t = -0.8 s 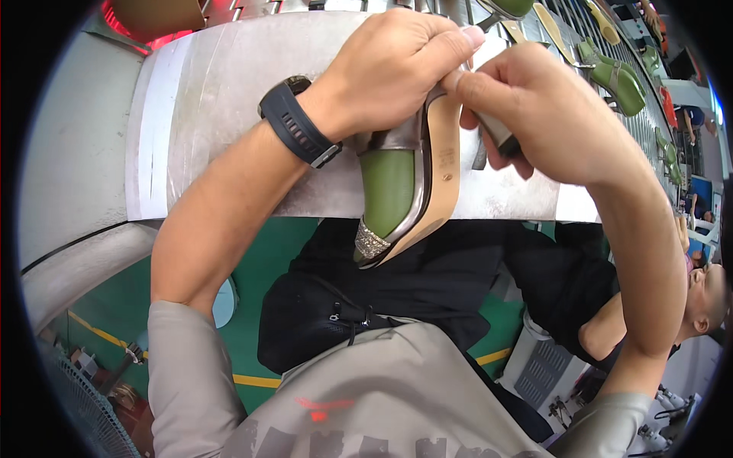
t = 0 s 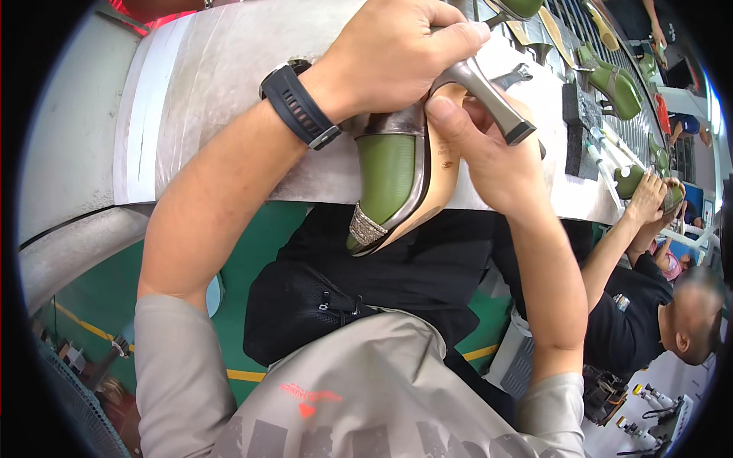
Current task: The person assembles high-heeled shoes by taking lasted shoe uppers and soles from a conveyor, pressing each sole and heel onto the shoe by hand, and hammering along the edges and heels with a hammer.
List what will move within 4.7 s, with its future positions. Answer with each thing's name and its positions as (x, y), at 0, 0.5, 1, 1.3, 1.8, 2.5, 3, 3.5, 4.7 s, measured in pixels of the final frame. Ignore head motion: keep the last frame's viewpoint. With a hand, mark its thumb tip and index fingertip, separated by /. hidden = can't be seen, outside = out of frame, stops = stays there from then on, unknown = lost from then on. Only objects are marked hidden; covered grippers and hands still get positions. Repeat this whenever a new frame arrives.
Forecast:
green lasted high-heeled shoe with tan sole and silver heel: (412, 143) (415, 147) (400, 123) (362, 127) (356, 127) (355, 123) (378, 108) (384, 103) (404, 89)
dark metal shoe hammer: (515, 82) (515, 82) (515, 82) (515, 82) (515, 82) (515, 82) (515, 82) (515, 82) (544, 164)
left hand: (486, 34)/(472, 55) (455, 3)/(454, 22) (416, 55)/(396, 8) (328, 157)/(321, 65) (355, 166)/(340, 81) (366, 164)/(347, 107) (396, 158)/(388, 50) (386, 179)/(396, 84) (421, 97)/(412, 36)
right hand: (428, 100)/(433, 105) (435, 136)/(417, 107) (417, 137)/(418, 97) (372, 124)/(395, 36) (357, 147)/(368, 71) (370, 143)/(370, 83) (389, 114)/(411, 44) (405, 116)/(416, 62) (496, 145)/(518, 107)

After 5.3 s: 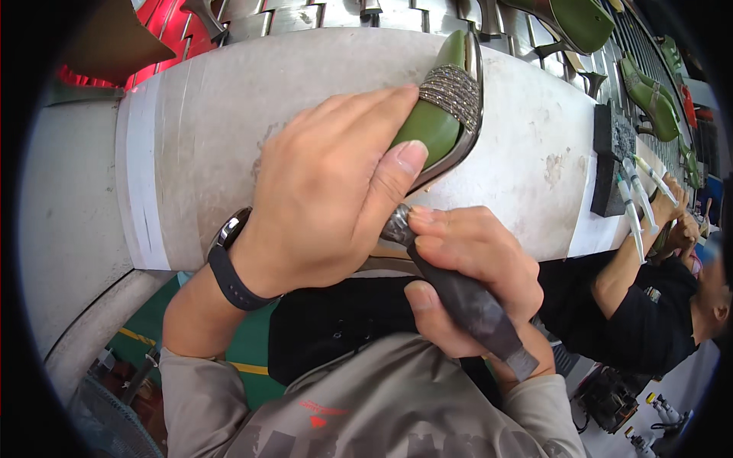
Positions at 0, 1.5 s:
green lasted high-heeled shoe with tan sole and silver heel: (418, 149) (399, 165)
dark metal shoe hammer: (458, 292) (482, 341)
left hand: (399, 142)/(407, 86) (413, 118)/(408, 85)
right hand: (410, 274)/(428, 235) (443, 298)/(475, 263)

